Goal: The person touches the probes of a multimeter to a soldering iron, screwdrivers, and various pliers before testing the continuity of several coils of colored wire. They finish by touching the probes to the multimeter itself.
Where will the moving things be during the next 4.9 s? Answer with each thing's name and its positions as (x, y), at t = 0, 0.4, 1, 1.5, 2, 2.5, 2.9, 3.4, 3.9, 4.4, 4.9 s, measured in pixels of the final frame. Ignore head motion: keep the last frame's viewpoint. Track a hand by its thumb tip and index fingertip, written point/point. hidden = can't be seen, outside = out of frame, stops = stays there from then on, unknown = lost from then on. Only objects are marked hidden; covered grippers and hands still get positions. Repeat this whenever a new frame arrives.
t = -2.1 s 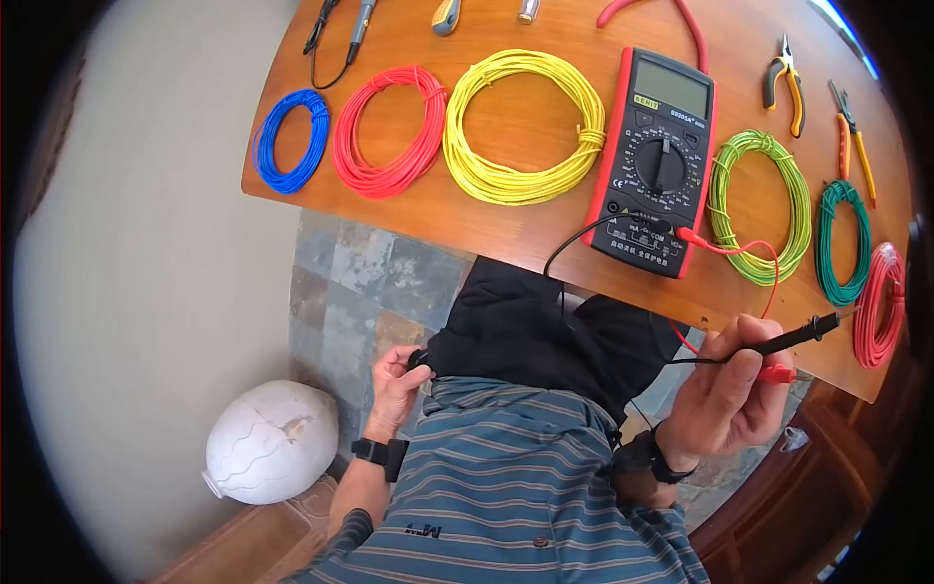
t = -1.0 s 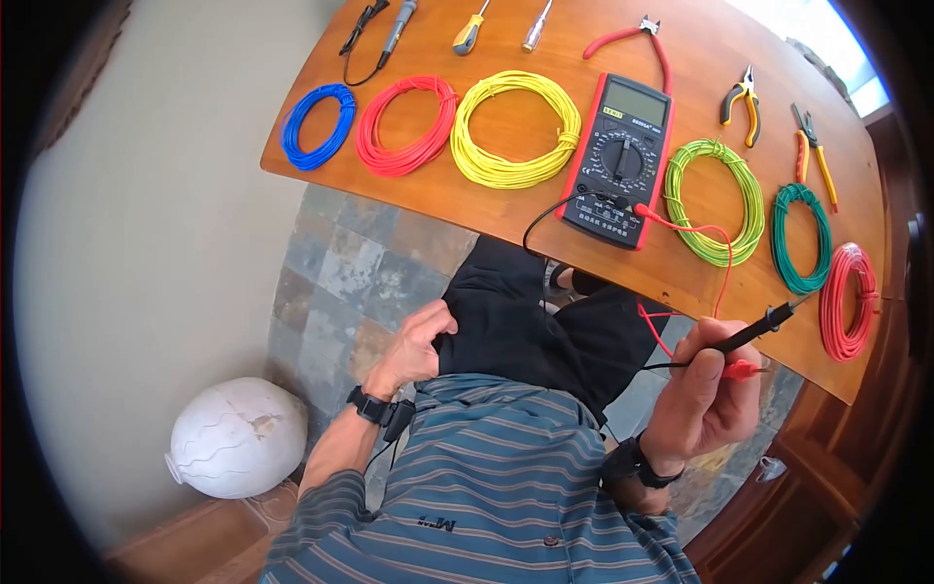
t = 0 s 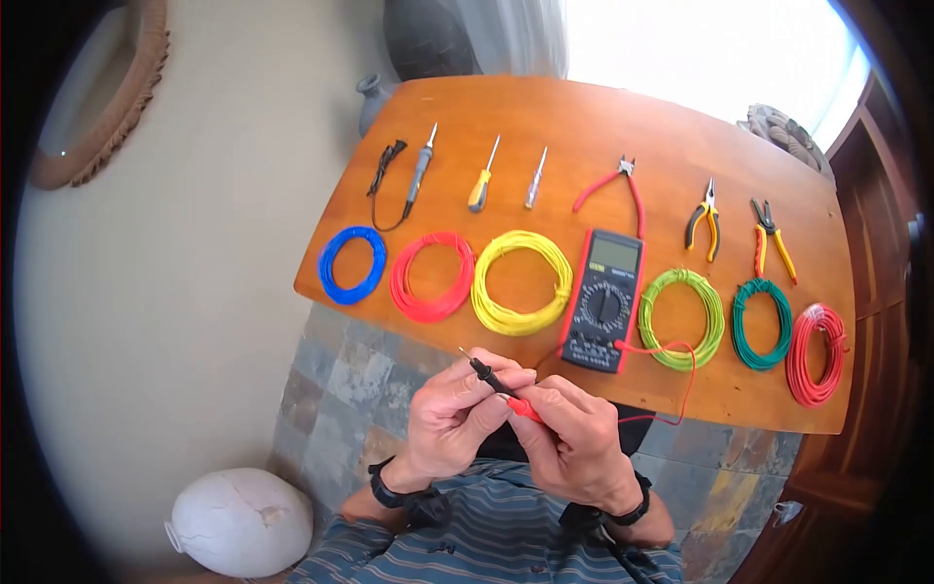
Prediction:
black multimeter probe: (493, 381) (312, 177) (411, 143) (415, 139) (473, 158) (493, 148) (526, 150) (548, 136) (605, 168) (648, 158) (693, 198)
red multimeter probe: (525, 410) (511, 184) (446, 128) (453, 125) (509, 146) (546, 134) (566, 151) (596, 101) (645, 178) (723, 156) (727, 218)
left hand: (514, 408)/(524, 375) (314, 178)/(335, 182) (406, 145)/(411, 142) (403, 142)/(409, 137) (458, 159)/(463, 157) (476, 148)/(483, 147) (512, 149)/(516, 151) (533, 135)/(537, 132) (592, 163)/(593, 165) (635, 153)/(634, 156) (682, 195)/(677, 195)
right hand: (509, 416)/(509, 390) (493, 199)/(481, 164) (456, 128)/(468, 138) (467, 126)/(473, 133) (520, 144)/(521, 148) (560, 133)/(559, 139) (580, 152)/(578, 153) (605, 105)/(609, 124) (657, 176)/(659, 181) (732, 158)/(730, 171) (736, 220)/(735, 226)

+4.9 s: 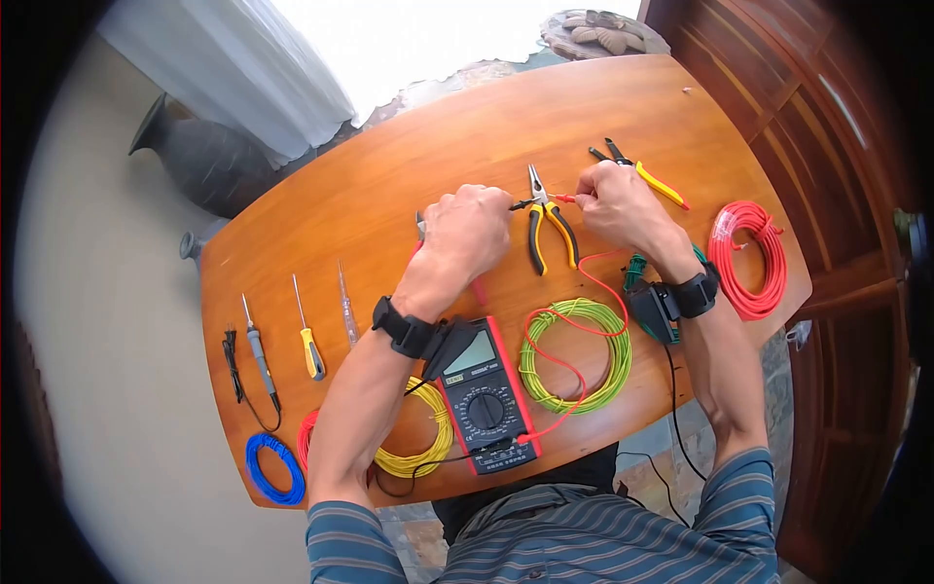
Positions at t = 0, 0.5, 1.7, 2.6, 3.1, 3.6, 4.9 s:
black multimeter probe: (518, 206) (595, 170) (696, 230) (732, 246) (714, 206) (640, 258) (622, 269)
red multimeter probe: (569, 200) (647, 175) (800, 290) hidden hidden (689, 267) (677, 260)
left hand: (502, 214)/(499, 212) (587, 174)/(576, 175) (689, 232)/(688, 218) (727, 250)/(726, 240) (708, 211)/(704, 203) (634, 263)/(632, 251) (612, 269)/(611, 258)
right hand: (581, 197)/(584, 200) (661, 177)/(658, 182) (806, 283)/(795, 285) (782, 256)/(776, 263) (782, 256)/(777, 263) (695, 276)/(697, 278) (683, 272)/(687, 275)

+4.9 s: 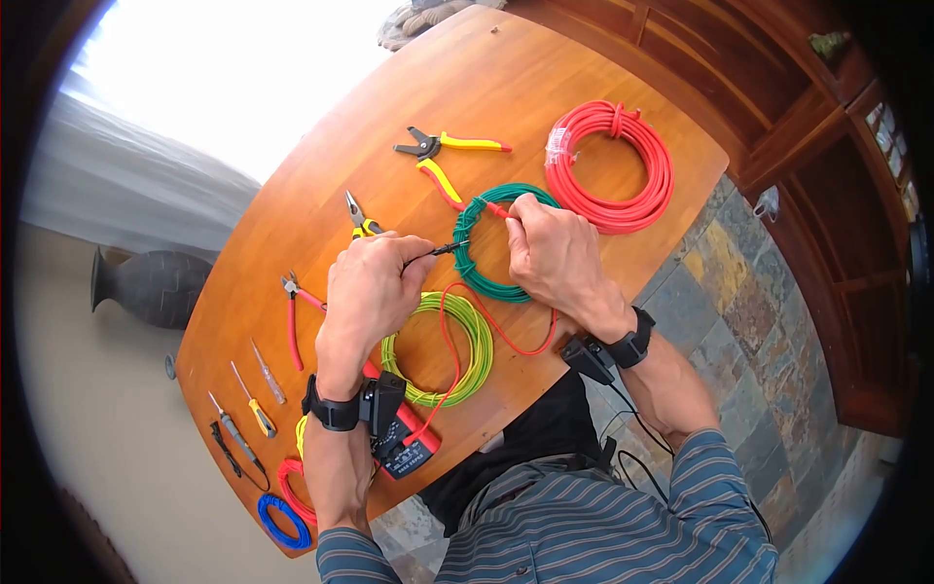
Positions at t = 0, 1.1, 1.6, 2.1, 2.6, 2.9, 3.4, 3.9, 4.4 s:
black multimeter probe: (438, 251) (443, 248) (413, 257) (358, 367) (360, 366) (363, 368) (312, 363) (223, 515) (300, 468)
red multimeter probe: (499, 212) hidden (504, 209) (427, 319) (398, 331) (397, 327) (400, 326) (336, 415) (338, 437)
left hand: (423, 258)/(423, 246) (428, 256)/(429, 246) (401, 268)/(399, 259) (351, 380)/(347, 369) (352, 379)/(350, 369) (356, 380)/(353, 370) (313, 380)/(307, 374) (229, 513)/(222, 507) (305, 478)/(297, 472)

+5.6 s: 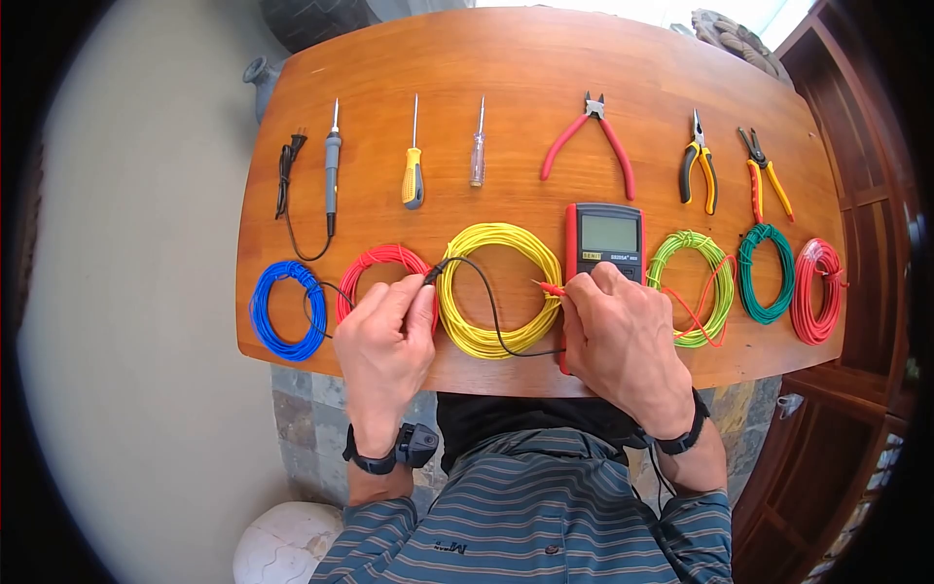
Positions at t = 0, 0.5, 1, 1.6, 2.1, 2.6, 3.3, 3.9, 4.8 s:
black multimeter probe: (430, 279) (438, 280) (437, 279) (340, 313) hidden (310, 313) (340, 297) (351, 289) (346, 288)
red multimeter probe: (553, 289) (553, 289) (553, 289) (557, 283) (522, 254) (475, 276) (549, 283) (440, 284) (434, 273)
left hand: (425, 289)/(418, 278) (436, 291)/(429, 280) (433, 289)/(426, 280) (311, 347)/(312, 329) outside/(159, 573) (311, 317)/(306, 315) (341, 303)/(335, 299) (353, 296)/(346, 291) (344, 289)/(340, 291)
right hand: (570, 304)/(580, 307) (575, 312)/(581, 307) (575, 311)/(579, 304) (573, 299)/(583, 302) (540, 276)/(547, 271) (495, 291)/(499, 287) (576, 309)/(579, 295) (449, 293)/(457, 296) (437, 288)/(451, 292)

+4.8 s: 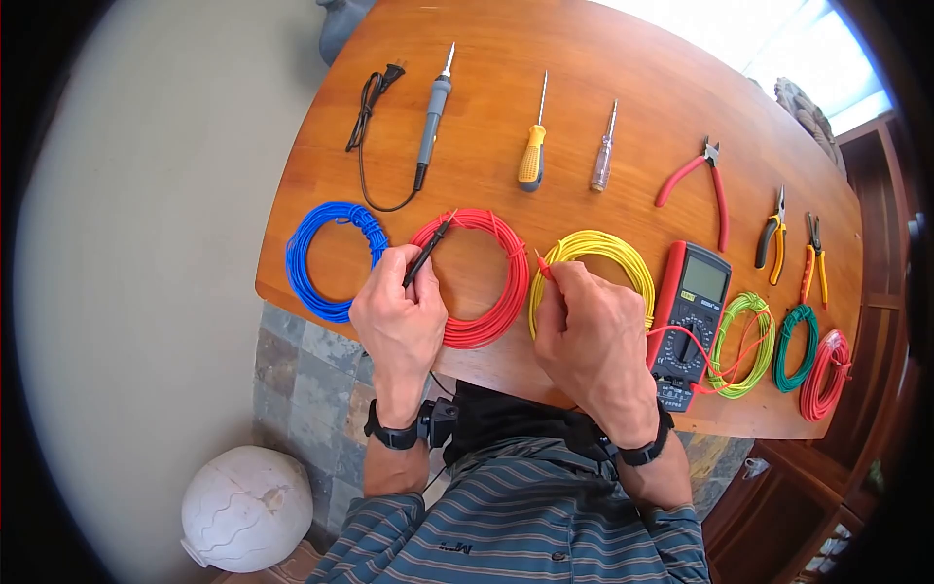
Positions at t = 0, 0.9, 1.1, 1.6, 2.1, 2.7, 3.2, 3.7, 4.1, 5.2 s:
black multimeter probe: (425, 254) (425, 254) (425, 254) (425, 253) (425, 254) (426, 253) (426, 253) (425, 253) (425, 252) (439, 277)
left hand: (422, 255)/(416, 257) (424, 258)/(417, 257) (424, 259)/(417, 257) (423, 259)/(417, 256) (423, 258)/(417, 257) (424, 257)/(418, 257) (424, 255)/(418, 256) (425, 254)/(417, 256) (443, 257)/(423, 261) (445, 282)/(430, 284)
right hand: (546, 287)/(559, 295) (541, 285)/(548, 290) (540, 286)/(547, 288) (543, 291)/(545, 285) (541, 293)/(550, 293) (538, 300)/(549, 302) (540, 304)/(541, 291) (534, 305)/(541, 295) (540, 303)/(549, 294) (548, 306)/(558, 308)

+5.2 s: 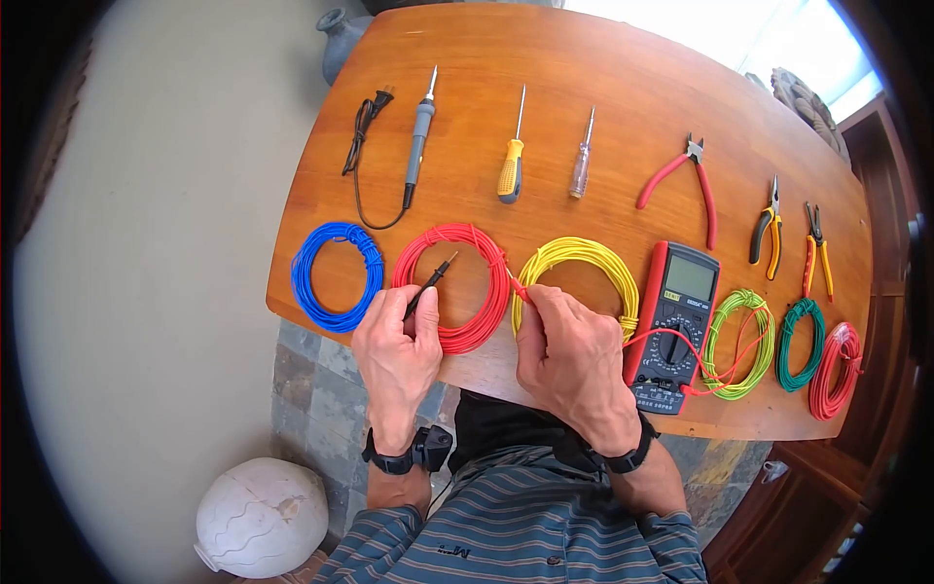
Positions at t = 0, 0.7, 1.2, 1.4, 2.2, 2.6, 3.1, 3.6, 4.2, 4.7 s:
black multimeter probe: (426, 288) (429, 288) (430, 288) (433, 288) (436, 288) (437, 288) (437, 289) (419, 290) (357, 309) (325, 326)
red multimeter probe: (520, 289) (520, 290) (519, 290) (519, 289) (519, 289) (520, 289) (526, 288) (681, 285) (862, 484) hidden
left hand: (431, 292)/(419, 294) (433, 291)/(421, 294) (434, 291)/(422, 296) (432, 292)/(422, 294) (438, 294)/(426, 298) (436, 294)/(425, 296) (438, 294)/(425, 295) (423, 299)/(414, 293) (376, 308)/(373, 293) (329, 337)/(304, 286)
right hand: (525, 312)/(535, 312) (526, 311)/(537, 315) (524, 311)/(534, 312) (525, 311)/(533, 308) (526, 309)/(532, 305) (526, 311)/(530, 303) (532, 310)/(535, 295) (674, 311)/(687, 287) unknown

